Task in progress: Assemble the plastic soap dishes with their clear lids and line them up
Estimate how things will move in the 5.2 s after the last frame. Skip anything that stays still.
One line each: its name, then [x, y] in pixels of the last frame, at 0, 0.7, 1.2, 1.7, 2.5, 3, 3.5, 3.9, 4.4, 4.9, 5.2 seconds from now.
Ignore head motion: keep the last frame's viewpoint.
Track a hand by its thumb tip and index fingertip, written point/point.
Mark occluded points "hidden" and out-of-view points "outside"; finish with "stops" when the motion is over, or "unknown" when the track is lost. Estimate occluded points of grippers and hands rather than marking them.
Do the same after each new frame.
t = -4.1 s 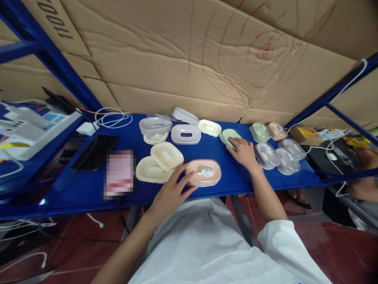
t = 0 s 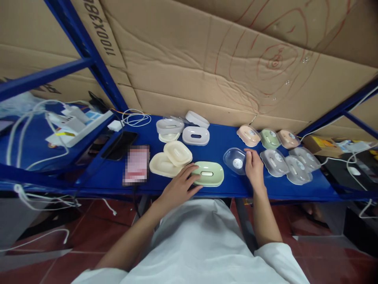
green soap dish: [208, 174] [207, 172] [203, 170] [202, 169] [229, 143] [235, 140] stops
lavender soap dish: [196, 136] [196, 136] [196, 136] [196, 136] [196, 136] [196, 136] [207, 142] [204, 167] [206, 170] [205, 170] [202, 170]
cream soap dish base: [178, 153] [178, 153] [178, 153] [178, 153] [178, 153] [193, 157] [205, 171] [204, 180] hidden hidden hidden
clear lid: [236, 161] [227, 154] [204, 160] [202, 165] [230, 142] [236, 138] stops
clear lid: hidden hidden hidden hidden hidden hidden [192, 132] [192, 132] [193, 132] [208, 153] [203, 167]
left hand: [201, 186]/[201, 179] [200, 186]/[201, 178] [199, 183]/[199, 164] [199, 183]/[198, 168] [192, 175]/[194, 168] [191, 177]/[198, 170] [195, 182]/[204, 173] [196, 181]/[203, 174] [197, 182]/[202, 176] [197, 180]/[201, 169] [196, 181]/[200, 170]
right hand: [249, 153]/[245, 150] [229, 164]/[228, 154] [214, 180]/[205, 168] [214, 182]/[204, 169] [229, 157]/[225, 144] [198, 164]/[194, 162] [215, 152]/[209, 148] [213, 186]/[206, 178] [199, 138]/[196, 133] [216, 166]/[210, 153] [208, 186]/[202, 171]

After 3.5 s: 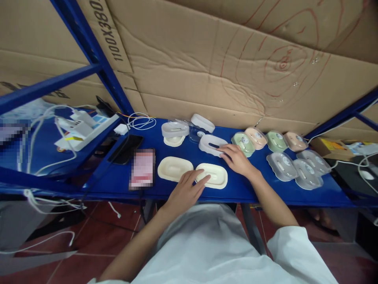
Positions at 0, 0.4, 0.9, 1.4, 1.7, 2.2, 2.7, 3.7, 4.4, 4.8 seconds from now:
lavender soap dish: [213, 146] [212, 172] [214, 176] [215, 176] [212, 177] [211, 168] [222, 136] stops
lavender soap dish: [203, 123] [203, 123] [203, 123] [203, 123] [203, 123] [203, 123] [201, 122] [207, 162] [205, 168] [206, 169]
cream soap dish base: [211, 176] [211, 185] hidden hidden hidden hidden hidden hidden hidden hidden
cream soap dish base: [175, 169] [175, 169] [175, 169] [175, 169] [175, 169] [171, 171] [198, 171] [203, 172] hidden hidden
clear lid: [197, 135] [197, 135] [200, 136] [218, 158] [213, 174] [211, 166] [221, 134] stops
left hand: [201, 186]/[210, 177] [202, 186]/[209, 179] [204, 187]/[209, 181] [203, 185]/[208, 173] [203, 185]/[206, 175] [199, 180]/[201, 171] [198, 183]/[206, 174] [198, 180]/[202, 167] [200, 182]/[204, 176] [200, 182]/[204, 176]
right hand: [221, 156]/[215, 151] [219, 191]/[212, 183] [205, 141]/[201, 136] [223, 170]/[217, 157] [214, 191]/[208, 175] [218, 178]/[213, 165] [206, 132]/[205, 124] [216, 165]/[211, 163] [214, 181]/[207, 177] [198, 130]/[199, 121]

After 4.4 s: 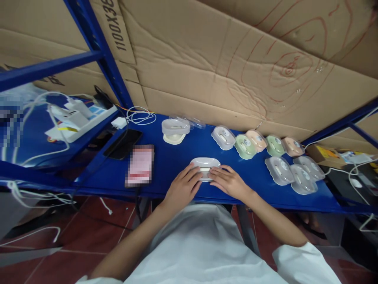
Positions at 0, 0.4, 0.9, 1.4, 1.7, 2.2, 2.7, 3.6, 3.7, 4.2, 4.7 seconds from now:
lavender soap dish: [205, 168] [207, 169] [206, 170] [207, 170] [206, 170] [208, 142] [212, 140] stops
lavender soap dish: [175, 126] [175, 126] [175, 126] [175, 126] [175, 126] [175, 126] [176, 135] [219, 167] [219, 165] [212, 173] [212, 190]
cream soap dish base: [174, 139] [174, 139] [174, 139] [174, 139] [174, 139] [174, 139] [174, 139] [206, 177] [207, 180] hidden hidden
clear lid: [197, 124] [197, 123] [210, 163] [208, 166] [207, 167] [208, 141] [212, 137] stops
left hand: [200, 182]/[204, 176] [199, 182]/[203, 176] [199, 182]/[201, 175] [199, 181]/[200, 166] [199, 181]/[200, 167] [196, 179]/[199, 166] [194, 177]/[197, 166] [200, 191]/[203, 189] [203, 193]/[202, 189] [199, 188]/[209, 180] [204, 202]/[206, 197]
right hand: [213, 181]/[206, 177] [199, 129]/[200, 119] [219, 171]/[218, 161] [216, 183]/[212, 170] [217, 182]/[211, 170] [206, 151]/[205, 136] [181, 142]/[178, 138] [223, 179]/[217, 173] [222, 178]/[216, 172] [212, 192]/[203, 184] [203, 161]/[193, 153]

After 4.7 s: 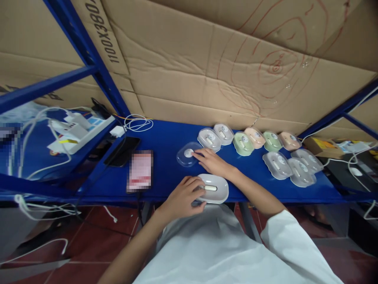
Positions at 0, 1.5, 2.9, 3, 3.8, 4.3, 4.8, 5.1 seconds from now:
green soap dish: [243, 144] [243, 144] [243, 144] [243, 144] [242, 144] [240, 147] [237, 145] [222, 135]
lavender soap dish: [223, 133] [224, 135] [223, 143] [222, 143] [210, 129] stops
lavender soap dish: [209, 140] [209, 140] [209, 140] [209, 142] [240, 141] stops
lavender soap dish: [211, 189] [185, 145] [179, 143] [179, 143] [182, 142] [189, 133] [182, 138] [182, 138]
clear lid: [244, 142] [244, 142] [244, 142] [244, 142] [242, 142] [239, 130] hidden hidden
clear lid: [223, 132] [224, 133] [230, 131] [235, 132] [235, 132] [235, 132] hidden hidden
clear lid: [209, 138] [209, 138] [204, 128] hidden hidden hidden hidden hidden
clear lid: [189, 154] [186, 143] [174, 128] stops
left hand: [205, 201]/[206, 196] [185, 151]/[179, 145] [207, 137]/[207, 131] [204, 138]/[205, 133] [186, 152]/[192, 141] [189, 138]/[190, 132] [206, 166]/[206, 157] [206, 169]/[206, 161]
right hand: [202, 161]/[191, 155] [223, 144]/[221, 134] [223, 136]/[218, 133] [219, 145]/[216, 140] [241, 149]/[237, 136] [245, 135]/[242, 127] [233, 147]/[231, 142] [238, 139]/[233, 132]

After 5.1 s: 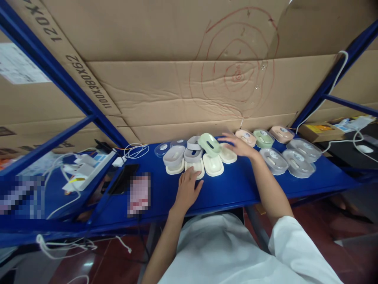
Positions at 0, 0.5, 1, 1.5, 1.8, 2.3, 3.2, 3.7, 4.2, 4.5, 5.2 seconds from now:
peach soap dish: [246, 137] [232, 138] [231, 139] [236, 142] [235, 142] [223, 140] [214, 139] stops
green soap dish: [209, 144] [195, 157] stops
green soap dish: [263, 138] [263, 138] [263, 138] [263, 138] [263, 138] [263, 138] [251, 140] [249, 138] [235, 135] stops
lavender soap dish: [273, 161] [273, 161] [273, 161] [273, 161] [273, 161] [273, 161] [273, 161] [273, 161] [264, 158] [247, 157] [230, 151]
clear lid: hidden hidden hidden hidden hidden hidden hidden hidden [265, 156] [255, 152] [267, 159]
right hand: [225, 145]/[220, 139] [235, 139]/[235, 133] [235, 137]/[237, 135] [240, 135]/[240, 134] [233, 146]/[232, 143] [237, 134]/[234, 131] [254, 137]/[258, 137] [250, 137]/[252, 137] [259, 157]/[264, 147] [255, 149]/[252, 143] [248, 156]/[246, 147]

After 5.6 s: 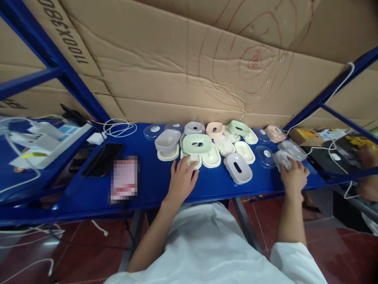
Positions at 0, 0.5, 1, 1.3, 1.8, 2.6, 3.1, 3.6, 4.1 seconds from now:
lavender soap dish: [238, 168] [235, 169] [233, 169] [238, 162] [239, 161] [249, 161] [248, 160] [238, 168] [239, 171]
lavender soap dish: [284, 161] [276, 153] [241, 148] [236, 145] [239, 145] [225, 145] stops
lavender soap dish: [293, 150] [293, 150] [293, 150] [293, 150] [293, 150] [289, 150] [262, 138] [260, 141] [258, 143]
left hand: [196, 171]/[198, 165] [235, 195]/[238, 183] [231, 192]/[236, 178] [242, 187]/[244, 172] [243, 188]/[249, 168] [253, 187]/[258, 166] [254, 184]/[254, 168] [239, 190]/[243, 174] [239, 191]/[244, 177]
right hand: [281, 163]/[289, 157] [271, 160]/[281, 153] [249, 143]/[249, 139] [238, 141]/[238, 133] [241, 152]/[237, 148] [280, 142]/[289, 137] [257, 137]/[262, 126] unknown

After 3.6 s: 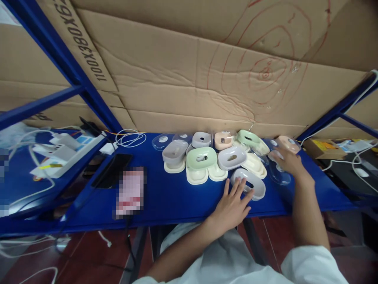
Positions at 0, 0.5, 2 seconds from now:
lavender soap dish: [271, 154] [269, 156] [223, 135]

